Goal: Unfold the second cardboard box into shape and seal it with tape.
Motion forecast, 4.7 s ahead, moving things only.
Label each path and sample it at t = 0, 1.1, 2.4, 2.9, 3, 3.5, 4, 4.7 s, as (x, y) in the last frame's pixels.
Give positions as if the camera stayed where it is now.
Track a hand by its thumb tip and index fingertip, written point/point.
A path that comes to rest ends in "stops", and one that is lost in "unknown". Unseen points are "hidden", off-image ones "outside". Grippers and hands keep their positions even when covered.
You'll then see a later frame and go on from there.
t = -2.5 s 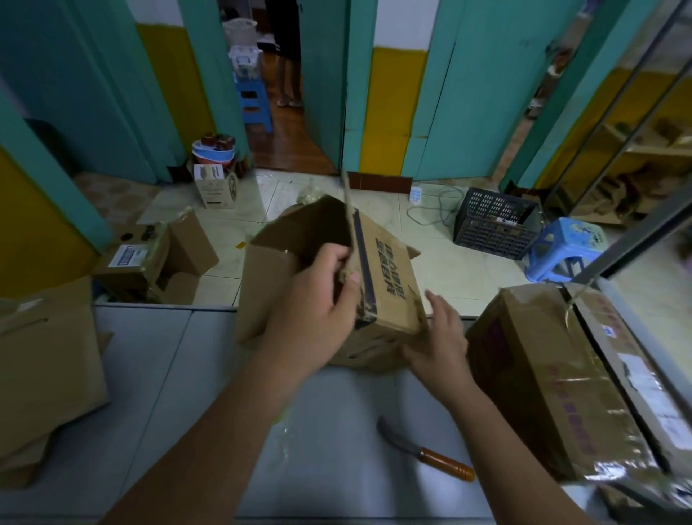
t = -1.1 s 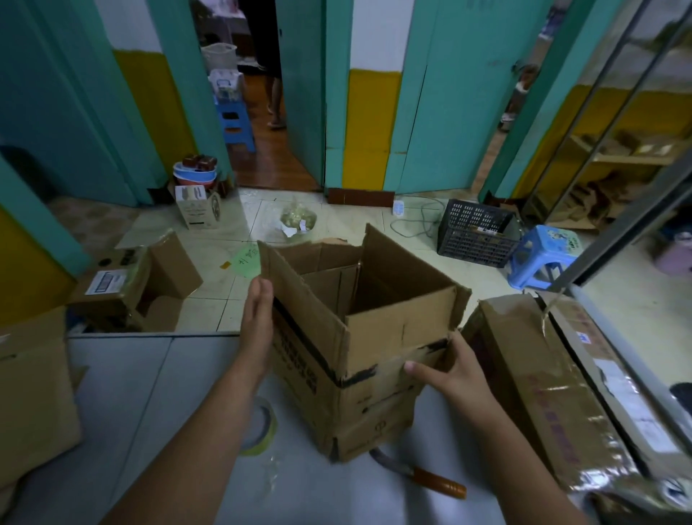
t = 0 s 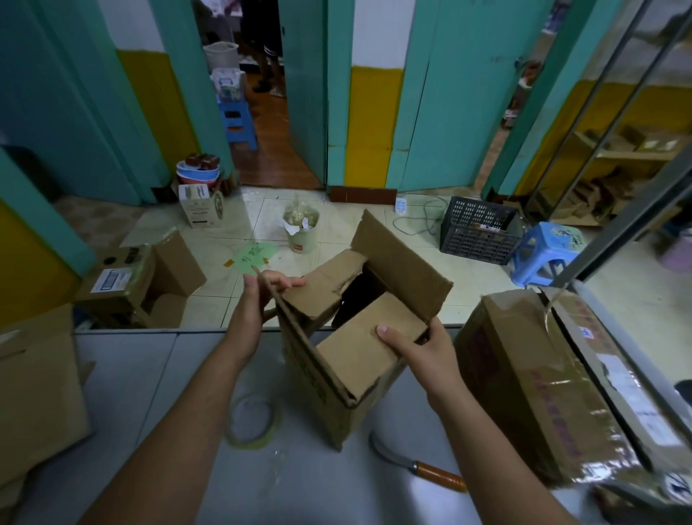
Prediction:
small brown cardboard box with white label: (355, 330) (347, 343) (362, 302) (387, 301) (388, 311) (383, 333) (376, 334) (371, 339)
left hand: (252, 265)/(291, 288) (308, 305)/(316, 270) (328, 331)/(306, 298) (327, 330)/(326, 337) (328, 342)/(331, 350) (320, 311)/(329, 317) (348, 351)/(347, 334) (314, 309)/(349, 305)
right hand: (381, 326)/(405, 304) (378, 349)/(387, 322) (411, 323)/(416, 305) (397, 367)/(428, 324) (403, 380)/(431, 336) (454, 346)/(432, 348) (450, 331)/(430, 328) (412, 344)/(418, 323)

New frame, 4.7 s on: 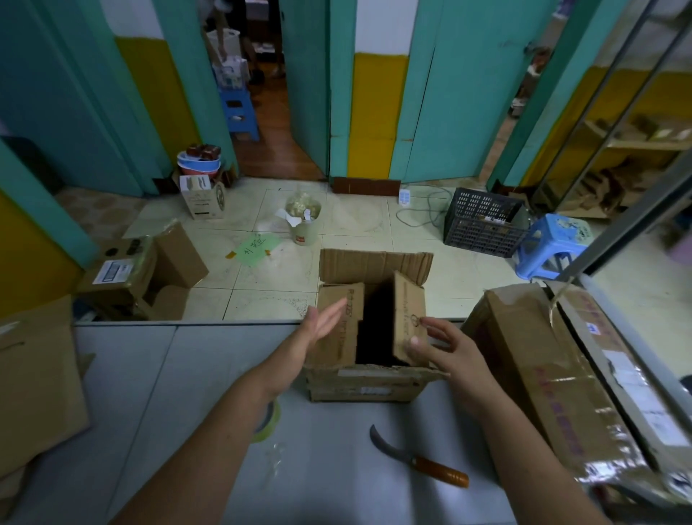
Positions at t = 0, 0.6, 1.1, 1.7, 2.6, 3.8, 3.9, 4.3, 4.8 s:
small brown cardboard box with white label: (371, 333) (369, 336) (368, 339) (368, 344) (365, 348) (351, 355) stops
yellow-green roll of clear tape: (265, 421) (265, 421) (265, 421) (265, 421) (265, 421) (286, 332) (291, 326) (296, 323) (319, 343)
left hand: (311, 303)/(348, 299) (306, 340)/(327, 329) (325, 349)/(314, 297) (331, 329)/(340, 289) (311, 331)/(318, 305) (287, 369)/(283, 367) (294, 361)/(291, 357) (302, 359)/(302, 356) (318, 382)/(309, 384)
right hand: (412, 339)/(419, 318) (433, 375)/(422, 333) (421, 350)/(425, 332) (420, 352)/(426, 326) (419, 344)/(437, 318) (294, 360)/(307, 283) (297, 350)/(307, 285) (308, 348)/(322, 300) (309, 391)/(320, 295)

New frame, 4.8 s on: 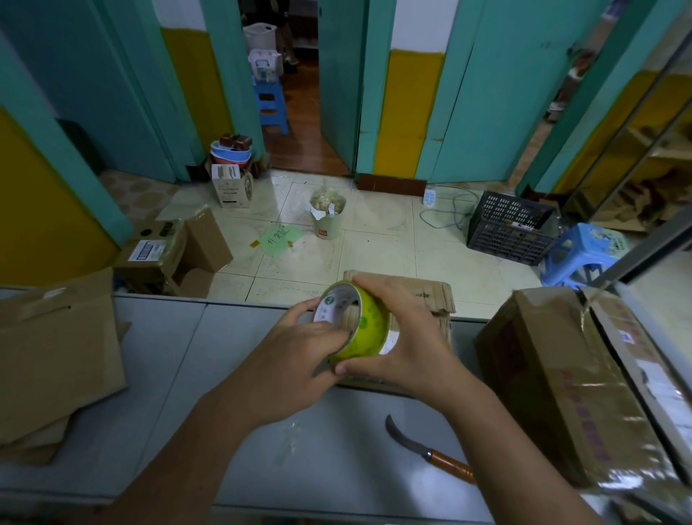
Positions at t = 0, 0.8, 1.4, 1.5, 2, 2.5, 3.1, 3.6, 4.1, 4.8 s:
yellow-green roll of clear tape: (351, 322) (332, 316) (331, 306) (334, 303) (331, 298) (334, 292) (331, 294) (329, 301) (340, 293) (344, 296)
left hand: (348, 360)/(339, 360) (347, 359)/(337, 358) (349, 349)/(341, 348) (349, 348)/(339, 344) (352, 326)/(334, 336) (355, 332)/(348, 325) (358, 330)/(343, 321) (356, 336)/(341, 316) (367, 326)/(361, 310) (367, 333)/(355, 324)
right hand: (339, 367)/(354, 277) (356, 319)/(359, 303) (366, 310)/(366, 300) (367, 307)/(369, 294) (366, 307)/(371, 305) (372, 310)/(376, 293) (378, 301)/(373, 290) (374, 309)/(371, 307) (383, 305)/(379, 290) (383, 304)/(385, 312)

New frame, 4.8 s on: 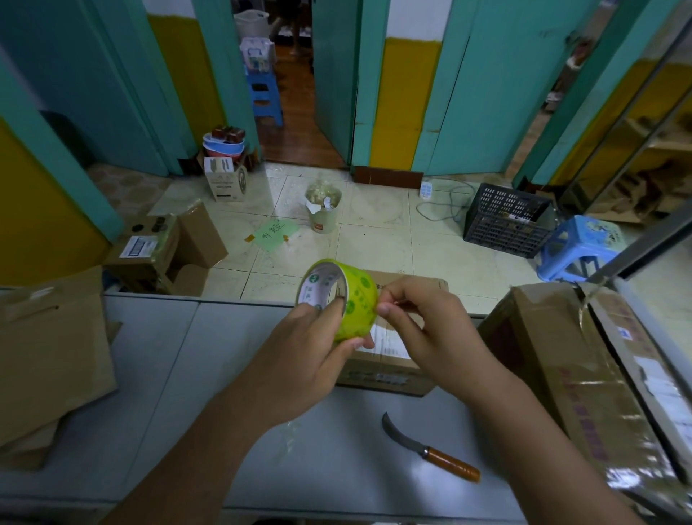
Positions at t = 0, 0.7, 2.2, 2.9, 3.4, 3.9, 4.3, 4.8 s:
yellow-green roll of clear tape: (337, 299) (328, 299) (331, 315) (337, 327) (353, 339) (340, 347) (338, 343) (337, 350)
left hand: (362, 337)/(349, 326) (356, 331)/(343, 311) (363, 338)/(352, 315) (370, 345)/(366, 341) (363, 346)/(364, 359) (362, 326)/(351, 342) (357, 332)/(361, 329) (355, 344)/(359, 331)
right hand: (378, 306)/(380, 314) (373, 308)/(373, 311) (369, 328)/(397, 320) (361, 341)/(404, 319) (391, 304)/(428, 289) (393, 304)/(430, 292) (392, 319)/(429, 305) (384, 330)/(410, 307)

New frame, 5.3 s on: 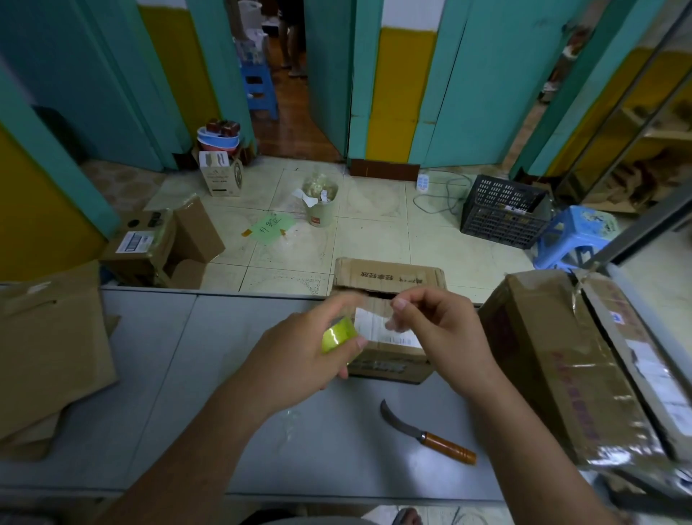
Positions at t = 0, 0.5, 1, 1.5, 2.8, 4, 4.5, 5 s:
yellow-green roll of clear tape: (338, 337) (342, 344) (331, 336) (329, 332) (306, 354) (288, 297) (291, 299) (290, 304)
left hand: (364, 339)/(367, 299) (354, 335)/(342, 353) (357, 318)/(331, 352) (334, 312)/(318, 334) (333, 336)/(301, 361) (337, 281)/(325, 287) (336, 282)/(308, 290) (335, 290)/(319, 301)
right hand: (397, 304)/(393, 309) (417, 289)/(409, 298) (423, 285)/(415, 290) (438, 283)/(430, 290) (474, 276)/(474, 280) (457, 286)/(455, 296) (454, 295)/(451, 302) (449, 305)/(449, 309)

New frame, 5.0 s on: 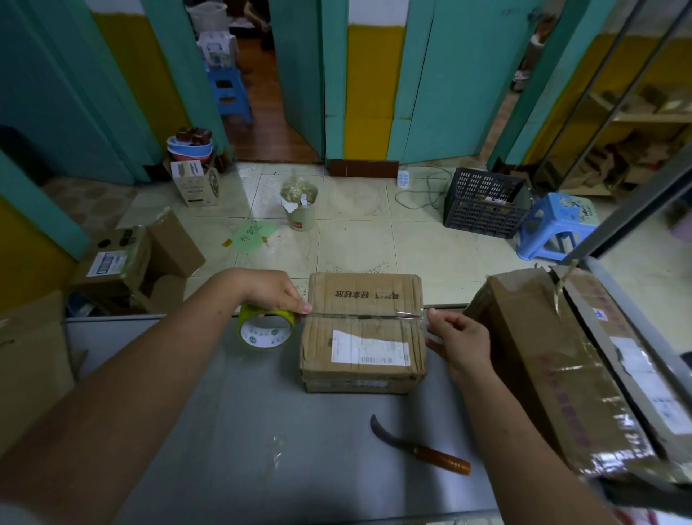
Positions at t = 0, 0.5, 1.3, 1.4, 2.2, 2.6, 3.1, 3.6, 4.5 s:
yellow-green roll of clear tape: (266, 326) (266, 333) (276, 339) (275, 338) (278, 348) (277, 348) (286, 363) (315, 388) (325, 396)
left hand: (312, 307)/(296, 320) (313, 315)/(298, 327) (312, 314)/(304, 322) (312, 314)/(303, 323) (313, 320)/(305, 331) (315, 321)/(306, 330) (322, 328)/(309, 341) (329, 349)/(329, 360) (341, 364)/(331, 363)
right hand: (432, 313)/(431, 317) (423, 318)/(423, 322) (409, 321)/(391, 332) (411, 323)/(396, 332) (408, 326)/(401, 335) (434, 330)/(428, 311) (417, 308)/(405, 300) (417, 290)/(404, 288) (417, 474)/(425, 445)

